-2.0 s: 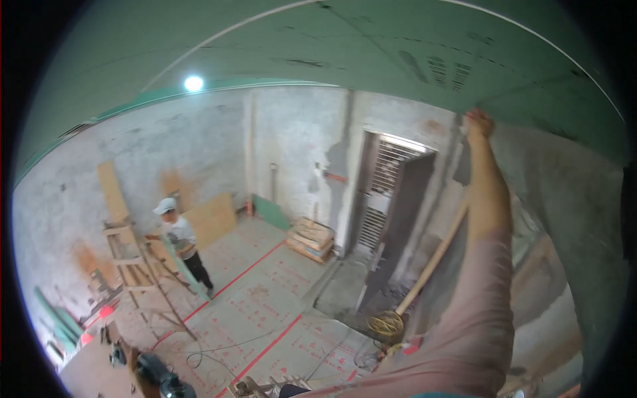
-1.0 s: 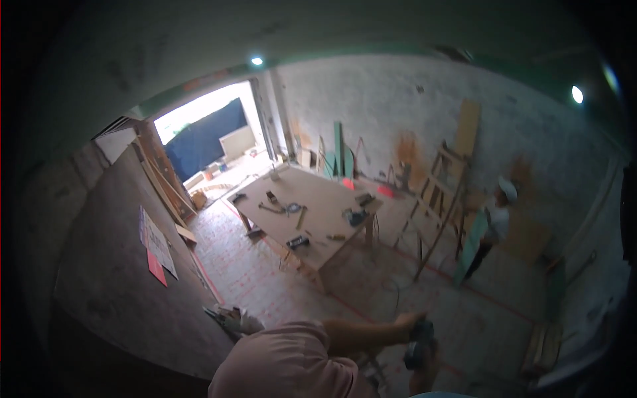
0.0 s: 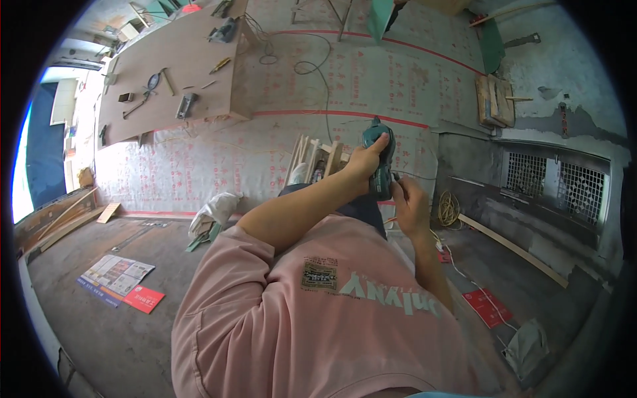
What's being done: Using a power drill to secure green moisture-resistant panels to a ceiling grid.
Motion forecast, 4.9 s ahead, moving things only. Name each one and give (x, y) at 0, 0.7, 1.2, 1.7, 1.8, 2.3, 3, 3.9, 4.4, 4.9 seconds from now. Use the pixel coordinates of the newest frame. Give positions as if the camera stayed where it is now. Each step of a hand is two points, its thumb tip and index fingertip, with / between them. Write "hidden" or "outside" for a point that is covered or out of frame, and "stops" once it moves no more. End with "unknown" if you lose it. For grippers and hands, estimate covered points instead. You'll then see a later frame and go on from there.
teal chalk line reel: (380, 157) (399, 141) (374, 127) (399, 124) (394, 114) (345, 88) (414, 32) (366, 48) (320, 20) (329, 19)
left hand: (385, 133)/(390, 149) (401, 116)/(402, 132) (381, 108)/(381, 117) (401, 106)/(403, 118) (399, 100)/(400, 111) (355, 77)/(356, 86) (422, 12)/(419, 28) (374, 44)/(372, 56) (326, 10)/(329, 22) (336, 10)/(336, 22)
right hand: (395, 183)/(399, 188) (415, 158)/(418, 164) (384, 133)/(386, 136) (409, 141)/(413, 143) (403, 135)/(407, 139) (359, 105)/(360, 114) (422, 44)/(426, 61) (378, 51)/(379, 64) (323, 13)/(330, 25) (341, 17)/(342, 28)

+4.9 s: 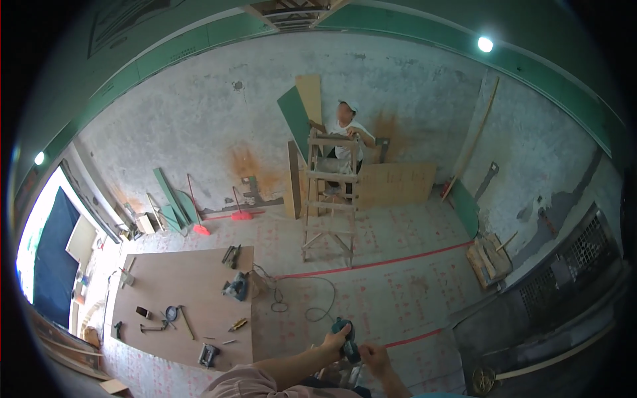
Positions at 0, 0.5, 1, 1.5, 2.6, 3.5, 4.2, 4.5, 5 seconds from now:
teal chalk line reel: (346, 339) (361, 328) (331, 327) (332, 305) (272, 275) (225, 295) (290, 270) (265, 264) (307, 269)
left hand: (349, 323)/(351, 330) (363, 312)/(364, 320) (338, 313)/(334, 317) (335, 293)/(333, 296) (276, 261)/(279, 266) (227, 280)/(227, 285) (294, 258)/(295, 265) (270, 257)/(271, 263) (310, 260)/(308, 267)
right hand: (359, 347)/(361, 351) (370, 337)/(375, 343) (340, 333)/(341, 339) (432, 396)/outside outside (382, 311)/(384, 314) (414, 339)/(413, 342) (371, 309)/(371, 313) (375, 331)/(376, 334)

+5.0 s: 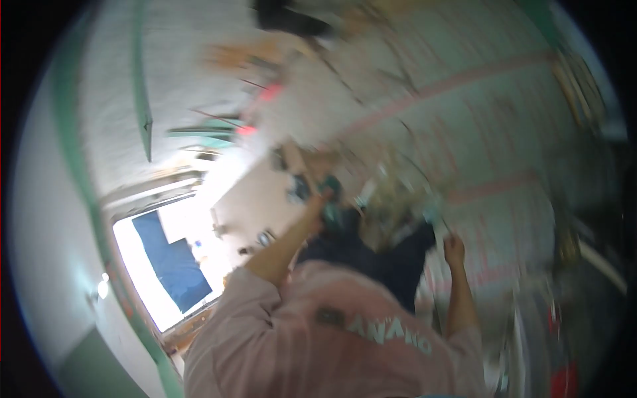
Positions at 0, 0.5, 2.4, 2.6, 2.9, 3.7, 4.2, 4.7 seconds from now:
teal chalk line reel: (333, 202) (303, 201) hidden hidden hidden hidden hidden hidden
cordless power drill: hidden hidden (477, 210) (454, 194) (438, 202) (423, 212) stops
left hand: (331, 189)/(334, 192) (299, 186)/(310, 190) (400, 247)/(401, 242) (397, 246)/(397, 242) (395, 241)/(396, 235) (405, 221)/(406, 214) (401, 224)/(404, 216) (396, 227)/(399, 221)
right hand: (444, 239)/(447, 239) (367, 213)/(363, 200) (469, 226)/(470, 216) (437, 206)/(438, 202) (428, 205)/(427, 197) (406, 203)/(406, 189) (398, 209)/(395, 193) (406, 218)/(404, 201)

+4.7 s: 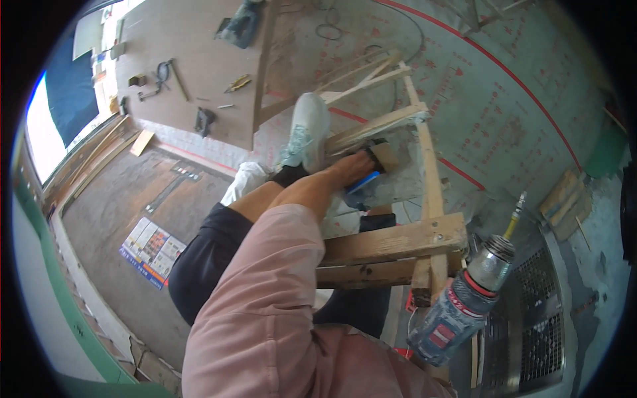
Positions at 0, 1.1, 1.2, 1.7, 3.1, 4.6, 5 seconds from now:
cordless power drill: (461, 303) (451, 301) (454, 301) (448, 300) (496, 394) hidden hidden
left hand: (359, 172)/(367, 167) (365, 167)/(367, 165) (365, 164)/(366, 162) (371, 178)/(367, 179) unknown
right hand: (426, 265)/(445, 247) (450, 282)/(482, 266) (451, 283)/(484, 267) (448, 283)/(476, 266) outside unknown

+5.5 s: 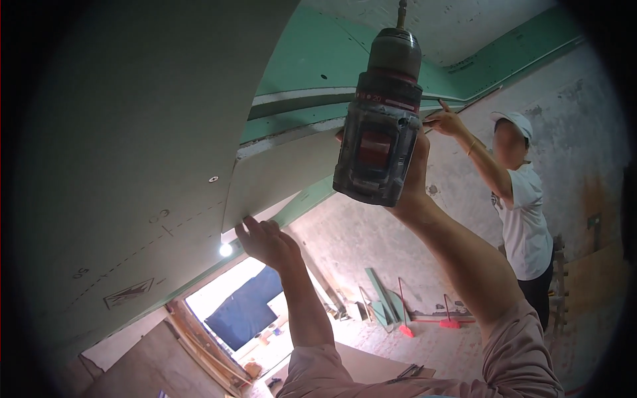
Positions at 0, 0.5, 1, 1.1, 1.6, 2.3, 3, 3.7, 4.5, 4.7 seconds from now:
cordless power drill: (379, 124) (372, 132) (365, 135) (363, 136) (358, 157) (354, 127) (367, 120) (359, 120) (356, 122) (371, 113)
green drywall panel: (284, 171) (271, 179) (261, 182) (254, 181) (223, 171) (256, 183) (305, 161) (308, 161) (282, 161) (297, 146)
black drywall screw: hidden hidden hidden hidden hidden hidden hidden hidden (367, 5) outside
left hand: (246, 218)/(242, 212) (242, 218)/(240, 213) (240, 218)/(241, 219) (240, 218)/(241, 219) (238, 221)/(241, 221) (271, 237)/(257, 231) (272, 165)/(269, 135) (264, 169)/(265, 144) (301, 184)/(304, 179) (307, 187)/(305, 195)
right hand: (384, 124)/(368, 103) (350, 144)/(371, 112) (344, 142)/(373, 113) (344, 140)/(374, 110) (351, 133)/(381, 105) (344, 138)/(371, 105) (343, 141)/(371, 101) (338, 146)/(363, 100) (332, 143)/(362, 109) (343, 142)/(365, 109)

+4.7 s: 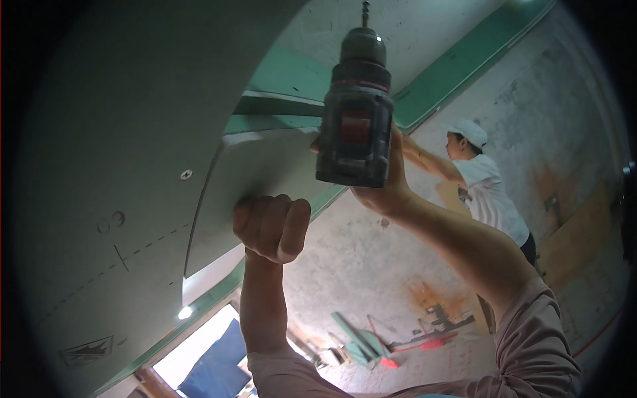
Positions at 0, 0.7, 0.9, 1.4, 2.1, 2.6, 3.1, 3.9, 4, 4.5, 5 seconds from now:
cordless power drill: (355, 117) (505, 148) (550, 246) (524, 247) (509, 262) (544, 240) (563, 214) (536, 207) (538, 202) (538, 169) (548, 155)
green drywall panel: (264, 174) (234, 226) (241, 222) (233, 220) (238, 206) (260, 166) (258, 157) (249, 189) stops
black drywall screw: (366, 6) outside outside (352, 35) (319, 32) outside outside (365, 18) (367, 14) (356, 2) outside
left hand: (296, 199)/(300, 201) (292, 175)/(278, 205) (292, 179)/(277, 209) (279, 173)/(274, 195) (285, 160)/(279, 181) (316, 172)/(305, 183) (314, 167)/(301, 180) (313, 160)/(295, 178) (314, 161)/(296, 178) (311, 163)/(299, 177) (313, 161)/(299, 174)
right hand: (328, 149)/(347, 115) (450, 158)/(461, 121) (499, 219)/(502, 194) (468, 229)/(474, 210) (457, 225)/(463, 210) (488, 213)/(504, 177) (503, 188)/(512, 159) (477, 193)/(479, 188) (480, 190)/(483, 185) (486, 171)/(486, 156) (499, 169)/(495, 150)

